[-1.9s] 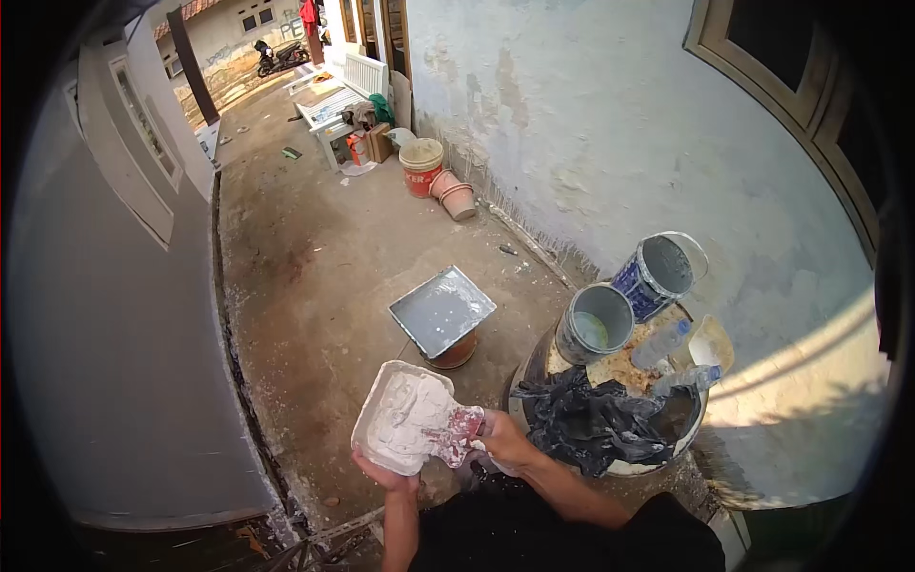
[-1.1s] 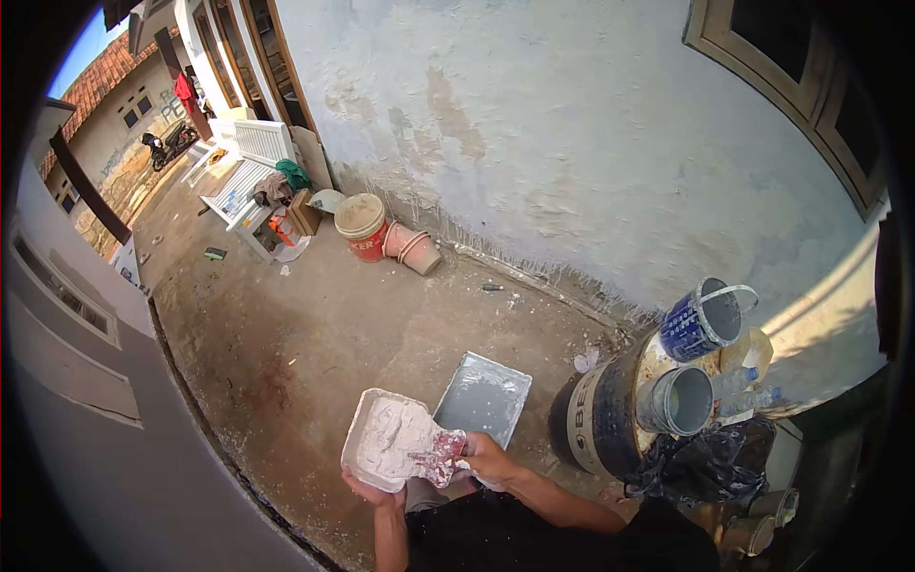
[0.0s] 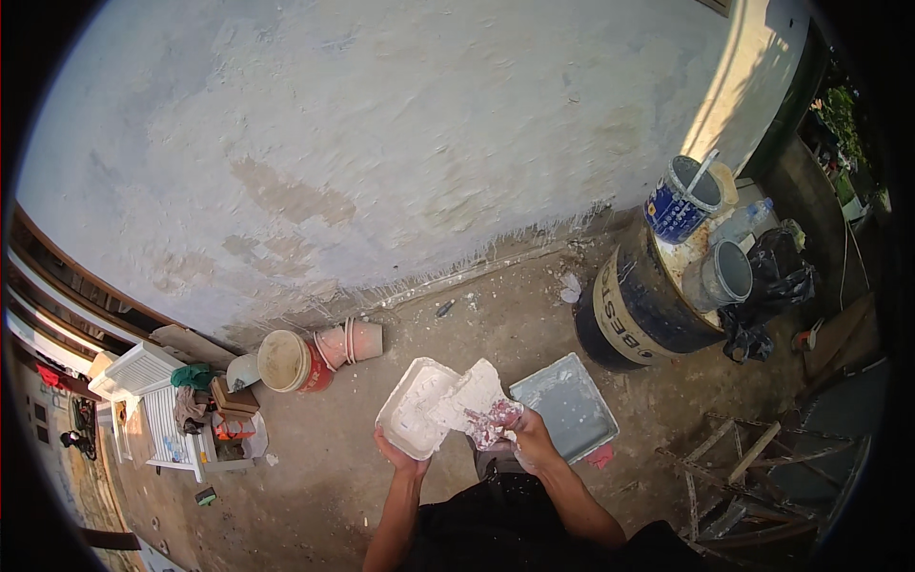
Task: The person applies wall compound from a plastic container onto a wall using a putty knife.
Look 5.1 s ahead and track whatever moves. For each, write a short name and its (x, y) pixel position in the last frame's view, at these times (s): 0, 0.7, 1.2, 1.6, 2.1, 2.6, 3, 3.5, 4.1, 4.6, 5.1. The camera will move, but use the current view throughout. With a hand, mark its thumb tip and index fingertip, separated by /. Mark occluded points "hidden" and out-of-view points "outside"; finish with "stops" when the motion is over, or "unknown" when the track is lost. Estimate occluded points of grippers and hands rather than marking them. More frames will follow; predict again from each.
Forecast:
white plastic container of wall compound: (422, 409) (434, 268) (426, 252) (417, 260) (417, 256) (418, 251) (418, 246) (410, 247) (411, 248) (407, 245) (401, 252)
putty knife with red handle: (485, 413) (505, 266) (505, 234) (491, 216) (497, 232) (500, 222) (497, 216) (486, 211) (495, 203) (478, 213) (479, 227)
left hand: (378, 423)/(405, 396) (396, 257)/(425, 256) (401, 230)/(422, 238) (396, 236)/(413, 247) unknown
right hand: (496, 426)/(489, 408) (508, 280)/(512, 268) (504, 239)/(505, 237) (488, 214)/(488, 218) (493, 237)/(494, 236) (499, 226)/(500, 222) (496, 219)/(496, 215) (484, 218)/(485, 218) (490, 204)/(490, 205) (478, 227)/(482, 218) (488, 232)/(485, 229)

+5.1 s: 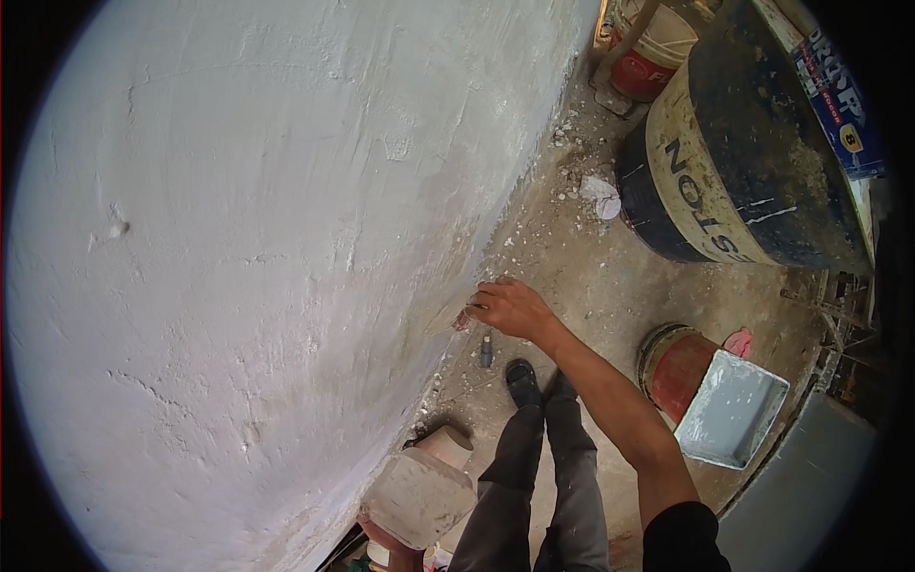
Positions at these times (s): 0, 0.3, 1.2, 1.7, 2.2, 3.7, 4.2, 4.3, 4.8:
white plastic container of wall compound: (417, 499) (413, 498) (397, 504) (404, 502) (408, 502) (409, 487) (483, 439) (491, 437) (498, 444)
putty knife with red handle: (462, 317) (435, 305) (368, 307) (500, 300) (465, 322) (427, 456) (554, 508) (563, 513) (575, 506)
left hand: (357, 510)/(384, 473) (352, 512)/(380, 473) (340, 512)/(370, 476) (344, 510)/(370, 476) (348, 510)/(373, 475) (347, 498)/(378, 467) (412, 460)/(442, 422) (418, 463)/(448, 421) (426, 477)/(450, 425)
right hand: (485, 311)/(475, 310) (454, 303)/(451, 300) (404, 277)/(408, 276) (522, 315)/(524, 299) (475, 335)/(472, 325) (453, 483)/(454, 477) (566, 523)/(580, 534) (573, 526)/(588, 536) (584, 515)/(600, 528)

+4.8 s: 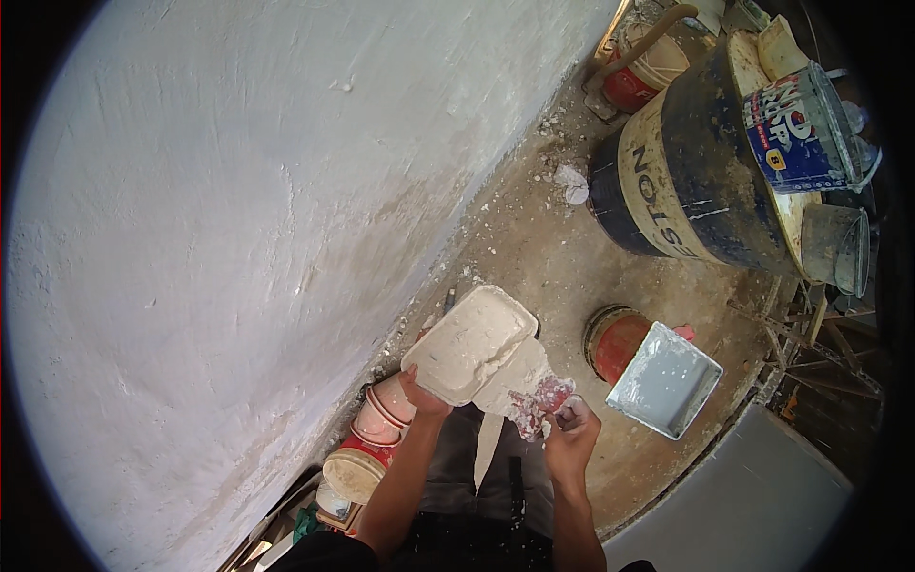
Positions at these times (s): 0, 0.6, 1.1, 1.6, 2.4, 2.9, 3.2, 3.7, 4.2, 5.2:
white plastic container of wall compound: (470, 345) (477, 347) (482, 349) (486, 351) (479, 327) (476, 317) (455, 311) (462, 283) (484, 261) (457, 303)
putty knife with red handle: (532, 398) (518, 388) (508, 378) (511, 371) (532, 369) (545, 355) (534, 342) (596, 290) (611, 242) (557, 133)
left hand: (411, 367)/(431, 329) (419, 368)/(443, 326) (430, 362)/(450, 325) (434, 359)/(455, 328) (414, 340)/(439, 314) (410, 330)/(438, 299) (387, 324)/(422, 291) (395, 287)/(430, 260) (414, 270)/(443, 240) (371, 311)/(397, 282)
right hand: (539, 409)/(553, 418) (526, 396)/(532, 400) (519, 387)/(517, 382) (518, 387)/(518, 375) (555, 397)/(554, 388) (562, 373)/(564, 355) (547, 366)/(549, 346) (607, 311)/(609, 298) (629, 260)/(628, 248) (547, 152)/(546, 143)

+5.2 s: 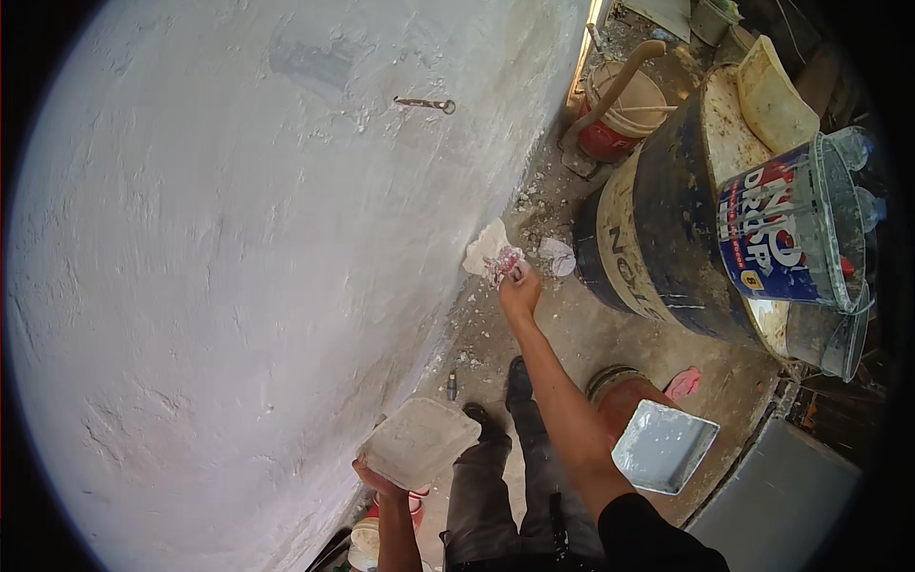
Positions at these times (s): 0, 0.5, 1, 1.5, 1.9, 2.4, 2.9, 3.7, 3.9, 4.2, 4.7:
white plastic container of wall compound: (419, 445) (393, 464) (395, 466) (397, 467) (397, 469) (393, 474) (393, 476) (387, 483) (387, 489) (395, 487) (394, 489)
putty knife with red handle: (496, 259) (438, 290) (470, 265) (467, 265) (462, 266) (451, 268) (443, 271) (347, 320) (334, 375) (466, 322) (441, 336)
left hand: (348, 462)/(367, 433) (341, 479)/(358, 451) (340, 482)/(360, 453) (340, 484)/(363, 453) (342, 484)/(361, 455) (337, 490)/(358, 459) (335, 494)/(359, 459) (333, 498)/(355, 465) (337, 500)/(357, 469) stops
right hand: (488, 282)/(486, 273) (446, 304)/(449, 303) (482, 274)/(478, 262) (472, 274)/(468, 263) (468, 275)/(461, 262) (461, 279)/(452, 267) (451, 280)/(441, 269) (346, 355)/(349, 350) (351, 406)/(354, 392) (473, 335)/(472, 323) (466, 333)/(457, 330)

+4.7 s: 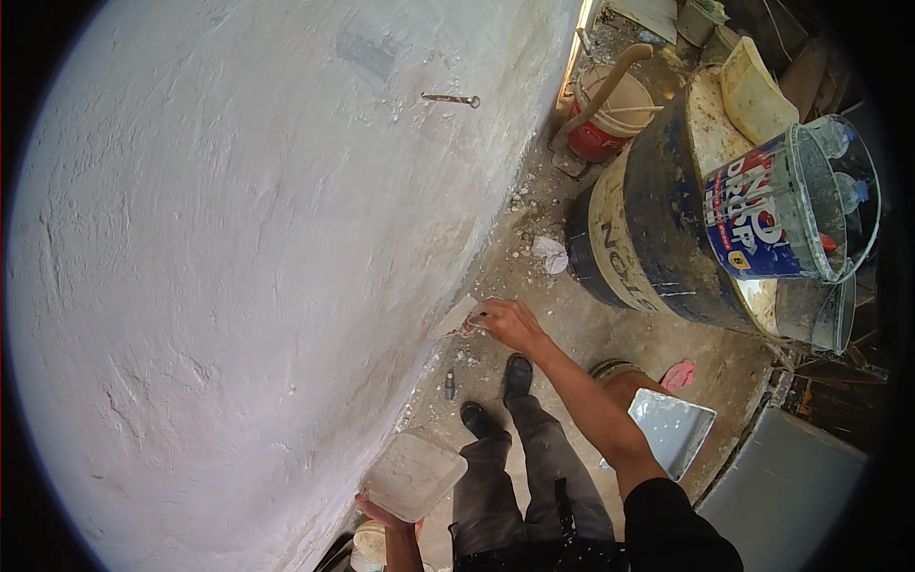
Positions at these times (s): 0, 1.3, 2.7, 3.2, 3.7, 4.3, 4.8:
white plastic container of wall compound: (413, 476) (401, 479) (410, 480) (413, 479) (404, 484) (399, 492) (406, 484)
putty knife with red handle: (462, 322) (414, 293) (481, 310) (464, 296) (432, 313) (429, 367) (483, 257)
right hand: (487, 319)/(478, 316) (433, 294)/(427, 292) (489, 315)/(492, 308) (472, 306)/(467, 292) (445, 324)/(437, 306) (449, 380)/(449, 372) (495, 267)/(493, 260)

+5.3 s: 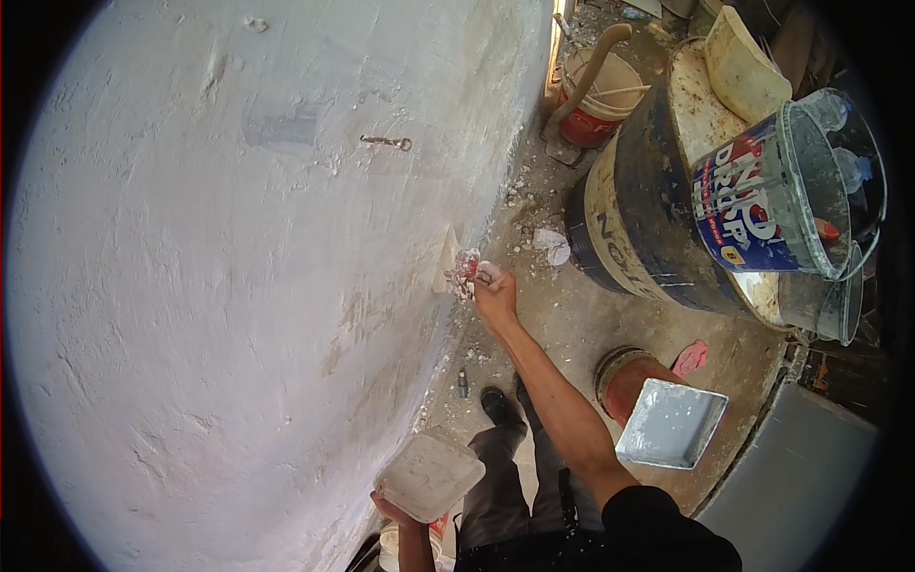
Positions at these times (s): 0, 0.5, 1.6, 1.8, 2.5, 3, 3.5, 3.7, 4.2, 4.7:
white plastic container of wall compound: (430, 475) (428, 468) (480, 430) (480, 429) (492, 426) (486, 424) (446, 409) (449, 415) (440, 445) (435, 461)
putty knife with red handle: (459, 270) (422, 340) (509, 460) (502, 460) (504, 445) (507, 443) (497, 412) (470, 368) (347, 407) (468, 339)
left hand: (374, 490)/(398, 459) (374, 480)/(399, 450) (427, 452)/(451, 412) (431, 450)/(449, 411) (439, 445)/(456, 408) (433, 439)/(450, 404) (402, 424)/(421, 402) (401, 431)/(421, 413) (395, 460)/(409, 440) (389, 470)/(409, 450)
right hand: (469, 277)/(464, 268) (438, 359)/(438, 352) (519, 466)/(520, 467) (509, 465)/(510, 466) (515, 454)/(514, 449) (518, 453)/(519, 439) (515, 429)/(515, 412) (487, 384)/(484, 371) (351, 428)/(357, 422) (476, 350)/(477, 346)

